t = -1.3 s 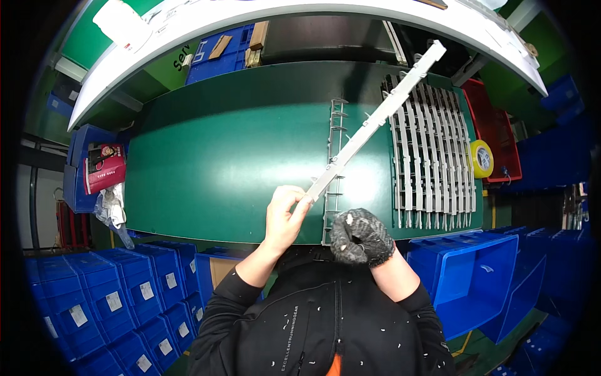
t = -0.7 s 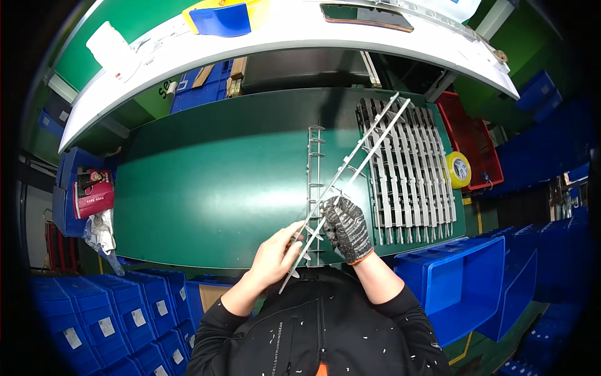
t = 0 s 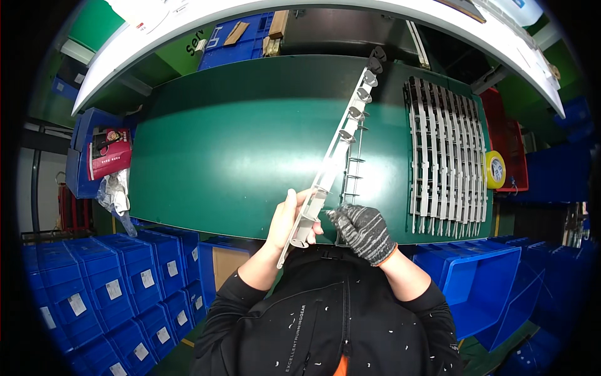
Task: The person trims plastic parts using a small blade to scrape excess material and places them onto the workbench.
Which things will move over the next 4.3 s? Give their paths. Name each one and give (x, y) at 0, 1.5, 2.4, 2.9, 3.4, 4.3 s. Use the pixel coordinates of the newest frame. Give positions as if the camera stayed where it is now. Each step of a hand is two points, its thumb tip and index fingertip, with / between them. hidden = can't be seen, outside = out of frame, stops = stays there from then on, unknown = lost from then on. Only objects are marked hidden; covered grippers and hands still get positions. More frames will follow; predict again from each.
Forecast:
long gray plastic ribbed rack: (354, 169) (342, 157) (311, 226) (315, 231) (315, 232) (311, 238)
small trimming blade: (330, 213) hidden (337, 206) (345, 205) (343, 207) (372, 190)
left hand: (288, 190)/(318, 193) (282, 164)/(284, 158) (328, 185)/(332, 189) (339, 191)/(342, 199) (336, 193)/(341, 198) (345, 198)/(344, 198)
right hand: (337, 218)/(336, 213) (352, 204)/(357, 196) (347, 218)/(343, 209) (358, 214)/(360, 210) (350, 221)/(346, 213) (357, 207)/(356, 213)

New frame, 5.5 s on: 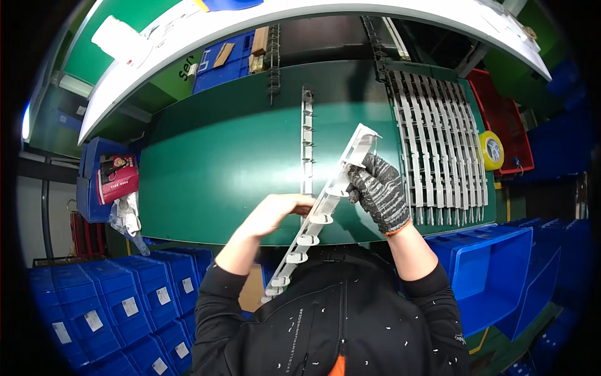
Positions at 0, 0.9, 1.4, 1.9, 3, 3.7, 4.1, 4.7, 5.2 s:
long gray plastic ribbed rack: (320, 211) (305, 207) (305, 207) (305, 208) (319, 206) (362, 159) (357, 149) (353, 146) (342, 159)
small trimming blade: hidden (351, 186) (335, 195) (331, 198) (373, 171) (347, 201) (331, 217) (337, 200) (348, 192)
left hand: (295, 201)/(311, 205) (306, 182)/(322, 193) (308, 180)/(322, 192) (307, 181)/(323, 192) (324, 193)/(313, 206) (296, 213)/(302, 223) (302, 201)/(304, 218) (320, 200)/(325, 207) (340, 224)/(333, 207)
right hand: (354, 170)/(349, 166) (358, 197)/(362, 195) (342, 207)/(345, 204) (342, 210)/(345, 206) (370, 187)/(361, 192) (429, 144)/(421, 142) (345, 218)/(342, 216) (345, 211)/(344, 211) (341, 200)/(350, 186)

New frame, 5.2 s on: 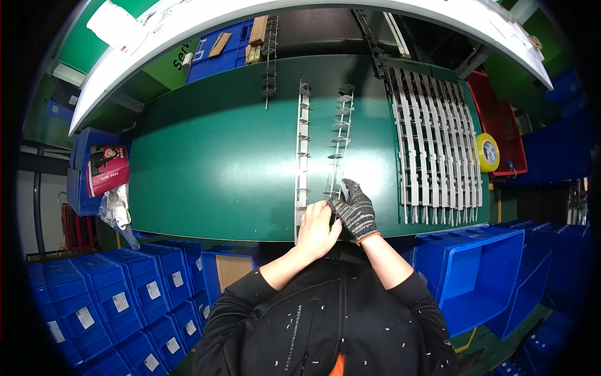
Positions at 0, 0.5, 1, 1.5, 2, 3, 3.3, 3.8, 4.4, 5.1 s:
long gray plastic ribbed rack: (302, 153) (308, 161) (323, 178) (325, 175) (332, 157) (387, 141) (382, 144) stops
long gray plastic ribbed rack: (339, 155) (341, 166) (341, 178) (344, 176) (338, 156) (391, 141) (387, 144) stops
long gray plastic ribbed rack: (371, 42) (371, 42) (371, 42) (371, 42) (371, 42) (371, 42) (371, 42) (371, 42) (329, 60) (312, 101)
small trimming blade: (344, 188) (351, 178) (357, 187) (360, 185) (350, 188) (375, 195) (323, 188) (335, 184) (358, 195) (376, 204)
left hand: (335, 221)/(328, 204) (305, 194)/(303, 188) (317, 207)/(319, 199) (320, 203)/(320, 197) (337, 202)/(334, 193) (393, 147)/(382, 137) (339, 77)/(336, 88) (328, 52)/(328, 59) (315, 47)/(308, 51) (332, 153)/(326, 139)
right hand: (336, 197)/(346, 182) (346, 193)/(348, 184) (350, 206)/(347, 196) (353, 204)/(349, 194) (346, 197)/(355, 180) (373, 207)/(374, 196) (325, 218)/(325, 188) (341, 204)/(325, 187) (363, 188)/(358, 182) (370, 215)/(364, 215)

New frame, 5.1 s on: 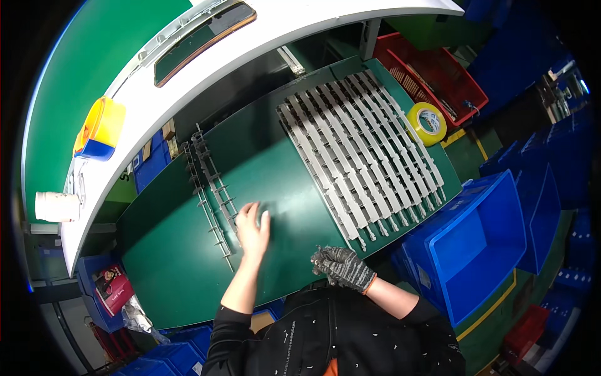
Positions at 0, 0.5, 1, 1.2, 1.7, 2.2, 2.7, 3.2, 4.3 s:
long gray plastic ribbed rack: (207, 205) (207, 205) (207, 205) (205, 212) (234, 251) (202, 275) (218, 336) (225, 320) (226, 317)
small trimming blade: (319, 249) (346, 266) (342, 260) (320, 262) (310, 263) (293, 242) (284, 227) (276, 263) (278, 280)
left hand: (268, 215)/(258, 204) (325, 180)/(309, 182) (240, 196)/(222, 185) (239, 225)/(223, 212) (245, 249)/(226, 241) (221, 269)/(219, 267) (251, 303)/(262, 290) (256, 296)/(266, 279) (261, 291)/(272, 282)
right hand: (316, 263)/(313, 263) (348, 270)/(343, 267) (338, 269)/(334, 273) (323, 273)/(321, 279) (313, 273)/(310, 281) (294, 258)/(292, 259) (268, 251)/(267, 252) (291, 269)/(286, 264) (287, 284)/(290, 277)

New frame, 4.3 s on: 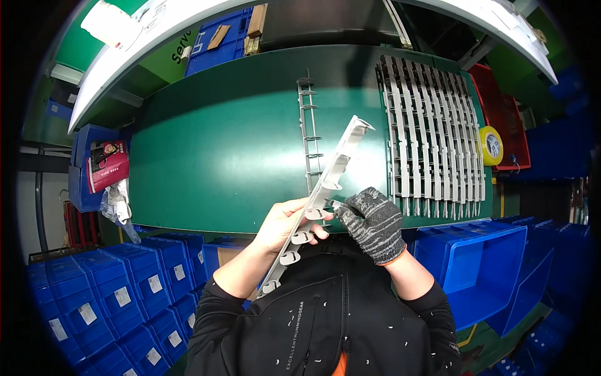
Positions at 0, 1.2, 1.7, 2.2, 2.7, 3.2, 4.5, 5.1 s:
long gray plastic ribbed rack: (315, 204) (349, 195) (354, 184) (330, 166) (341, 155) (400, 130) (339, 156) (296, 139)
small trimming blade: (336, 205) hidden hidden (349, 181) (354, 176) hidden (361, 155) (340, 170)
left hand: (313, 209)/(323, 207) (304, 225)/(320, 206) (309, 221)/(324, 209) (323, 218)/(320, 212) (330, 207)/(329, 197) (299, 207)/(304, 204) (305, 195)/(310, 206) (290, 189)/(303, 186)
right hand: (345, 212)/(349, 206) (374, 185)/(366, 184) (364, 195)/(359, 195) (362, 193)/(360, 192) (349, 192)/(351, 187) (368, 170)/(366, 163) (356, 174)/(349, 175) (338, 177)/(337, 175)

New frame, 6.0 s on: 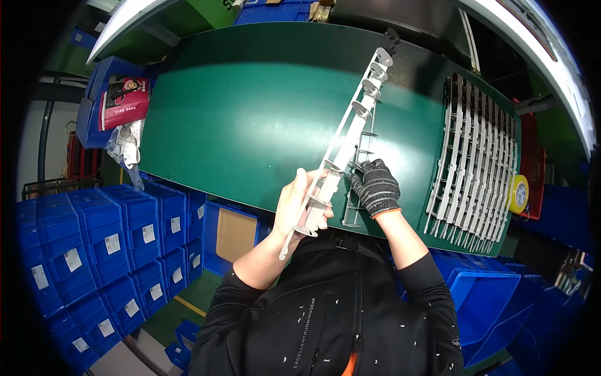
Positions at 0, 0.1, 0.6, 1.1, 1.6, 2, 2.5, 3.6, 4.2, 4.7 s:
long gray plastic ribbed rack: (342, 146) (339, 148) (384, 170) (408, 186) (464, 232) (467, 238) (473, 194) (313, 140) (367, 212) (367, 212)
long gray plastic ribbed rack: (363, 146) (363, 146) (363, 146) (363, 146) (363, 146) (363, 146) (363, 146) (365, 140) (376, 178) (360, 225)
small trimming blade: (357, 166) (357, 169) (411, 171) hidden hidden hidden hidden hidden hidden (394, 199)
left hand: (295, 167)/(327, 173) (293, 168)/(326, 174) (332, 177)/(358, 187) (353, 207)/(370, 199) (349, 216)/(379, 249) (377, 261)/(380, 253) (339, 209)/(346, 222) (313, 114)/(313, 104) (393, 113)/(395, 113) (393, 179)/(392, 184)
right hand: (355, 177)/(365, 168) (354, 179)/(364, 170) (388, 183)/(385, 178) (421, 186)/(418, 175) (474, 195)/(471, 201) (483, 205)/(479, 205) (413, 189)/(412, 179) (372, 181)/(378, 173) (424, 194)/(408, 193) (397, 213)/(396, 207)

